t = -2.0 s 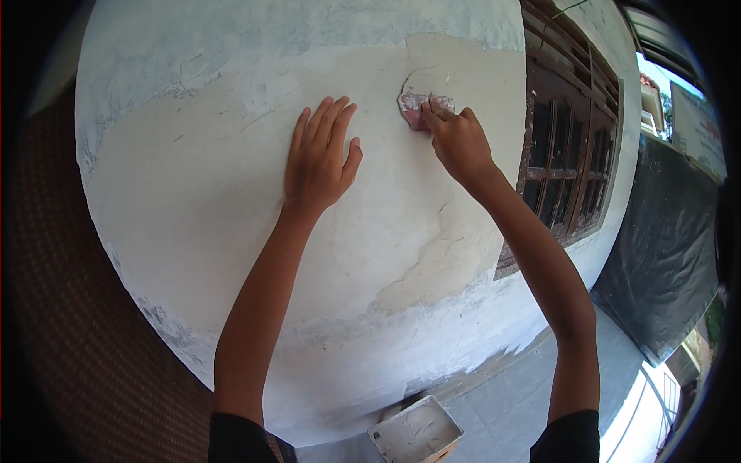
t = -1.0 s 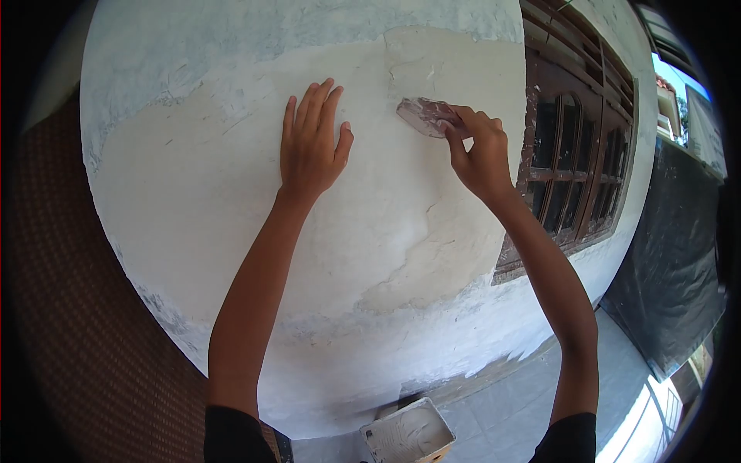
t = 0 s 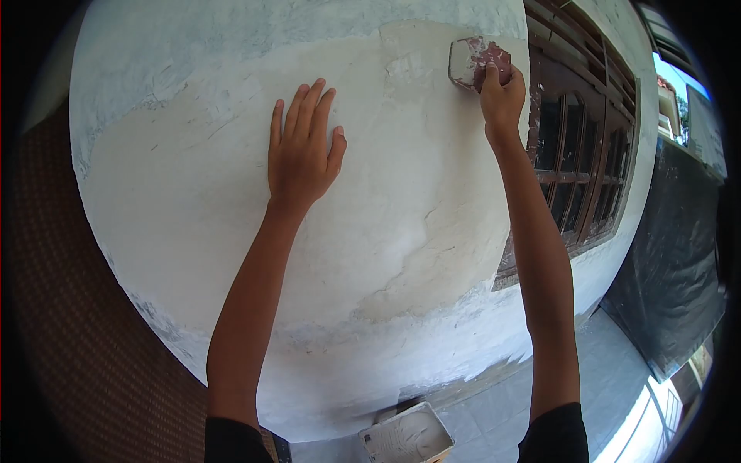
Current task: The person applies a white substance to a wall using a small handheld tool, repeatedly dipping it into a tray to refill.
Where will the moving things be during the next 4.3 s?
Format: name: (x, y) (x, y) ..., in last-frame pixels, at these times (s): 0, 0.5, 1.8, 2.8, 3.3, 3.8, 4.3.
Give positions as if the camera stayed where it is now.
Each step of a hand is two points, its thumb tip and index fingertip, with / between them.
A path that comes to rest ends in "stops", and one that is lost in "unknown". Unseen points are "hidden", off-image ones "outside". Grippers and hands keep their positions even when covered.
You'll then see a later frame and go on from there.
reddish plastic putty scraper: (478, 64) (469, 67) (471, 71) (455, 88) (478, 78) (425, 62) (448, 59)
right hand: (483, 63)/(490, 61) (476, 67)/(481, 64) (483, 68)/(484, 65) (472, 84)/(476, 74) (490, 81)/(492, 76) (441, 55)/(446, 46) (463, 56)/(470, 51)

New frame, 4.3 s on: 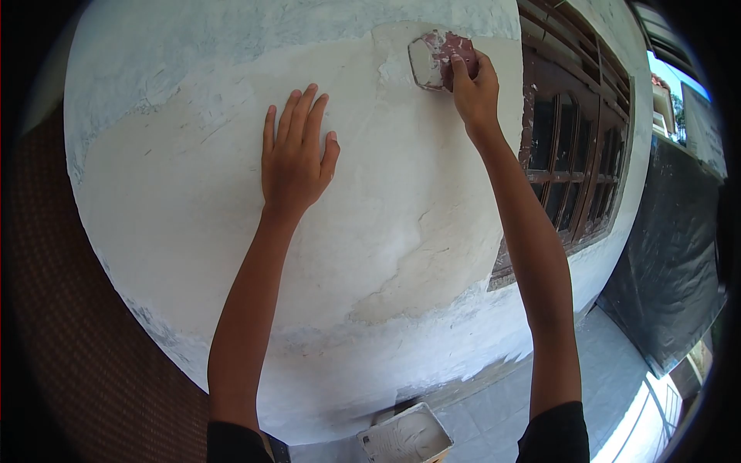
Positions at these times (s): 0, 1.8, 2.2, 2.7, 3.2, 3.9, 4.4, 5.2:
reddish plastic putty scraper: (441, 60) (489, 71) (487, 80) (450, 75) (502, 86) (487, 76) (460, 50) (469, 62)
right hand: (456, 58)/(463, 52) (501, 71)/(500, 68) (496, 77)/(500, 74) (464, 71)/(469, 61) (513, 81)/(513, 80) (507, 76)/(507, 75) (476, 50)/(476, 45) (485, 62)/(484, 57)

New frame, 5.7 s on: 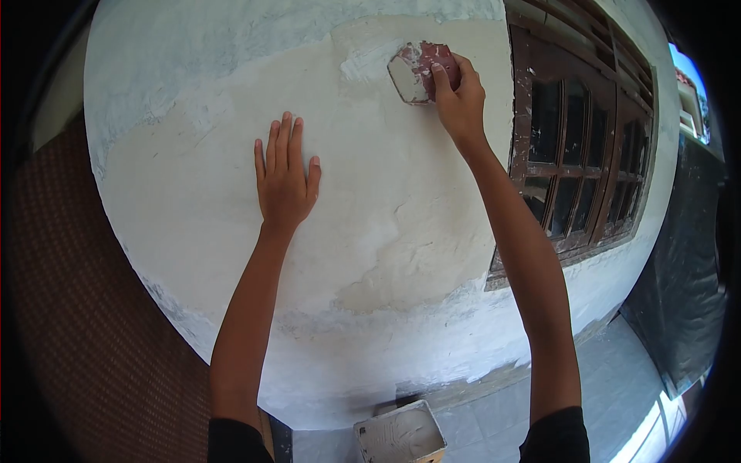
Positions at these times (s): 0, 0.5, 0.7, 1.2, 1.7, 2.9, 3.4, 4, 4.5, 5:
reddish plastic putty scraper: (423, 73) (483, 70) (452, 77) (431, 61) (395, 63) (417, 77) (439, 87) (479, 132) (428, 279) (394, 402)
right hand: (441, 65)/(448, 56) (496, 67)/(502, 68) (471, 71)/(477, 67) (446, 57)/(448, 50) (408, 54)/(421, 47) (430, 71)/(436, 65) (440, 84)/(449, 77) (495, 134)/(497, 132) (443, 277)/(439, 271) (402, 397)/(401, 393)

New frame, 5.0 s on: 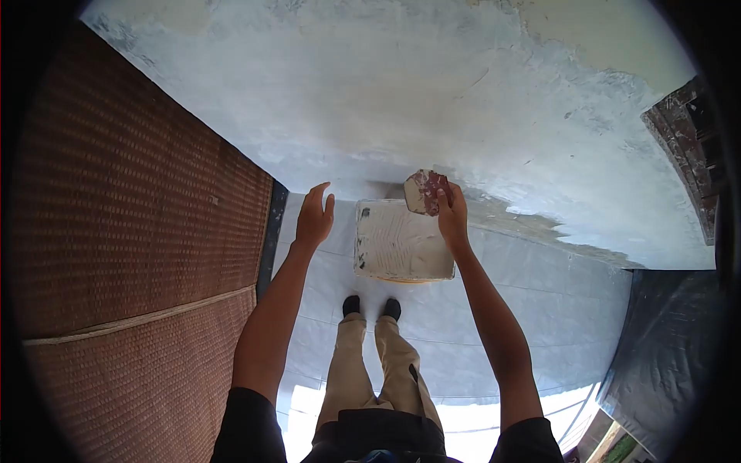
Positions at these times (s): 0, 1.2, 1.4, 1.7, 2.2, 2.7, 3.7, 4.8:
reddish plastic putty scraper: (426, 192) (412, 263) (408, 262) (401, 263) (389, 262) (401, 260) (468, 186) hidden
left hand: (331, 196)/(327, 184) (357, 267)/(351, 255) (356, 267)/(351, 254) (357, 268)/(351, 256) (357, 268)/(351, 258) (355, 271)/(350, 260) (330, 156)/(327, 131) unknown
right hand: (440, 190)/(440, 182) (419, 264)/(413, 259) (415, 263)/(409, 258) (407, 261)/(402, 257) (394, 258)/(389, 254) (401, 257)/(396, 253) (483, 184)/(469, 168) unknown

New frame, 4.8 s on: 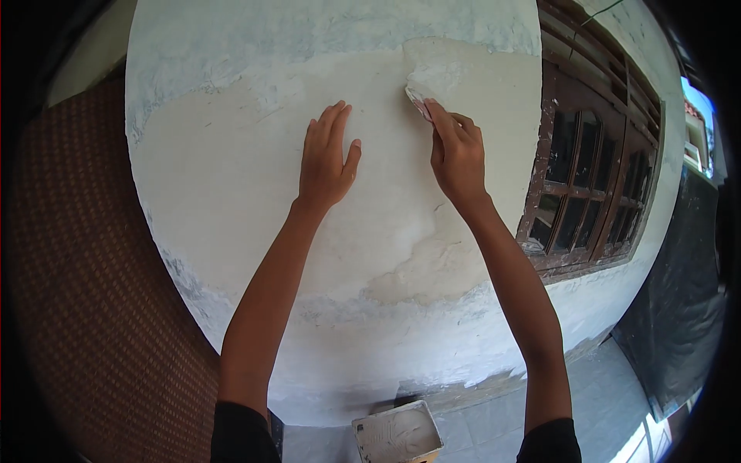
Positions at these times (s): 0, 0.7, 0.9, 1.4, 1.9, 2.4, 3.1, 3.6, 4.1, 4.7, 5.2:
reddish plastic putty scraper: (421, 105) (419, 130) (418, 137) (418, 154) (411, 182) (448, 101) (444, 113) (482, 98) (445, 96) (495, 98) (461, 114)
right hand: (438, 127)/(430, 104) (438, 149)/(420, 123) (437, 154)/(423, 131) (424, 167)/(424, 159) (425, 196)/(418, 181) (458, 96)/(466, 86) (459, 109)/(472, 98) (490, 93)/(498, 93) (454, 93)/(467, 81) (499, 95)/(503, 92) (471, 113)/(485, 106)

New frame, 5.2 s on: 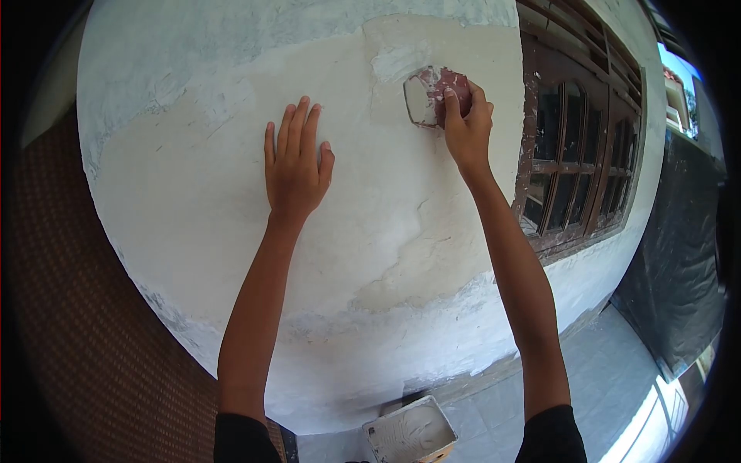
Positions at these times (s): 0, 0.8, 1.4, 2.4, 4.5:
reddish plastic putty scraper: (437, 97) (464, 95) (469, 103) (430, 75) (460, 92)
right hand: (447, 95)/(462, 85) (476, 92)/(479, 85) (481, 99)/(483, 91) (444, 70)/(452, 59) (474, 89)/(484, 82)

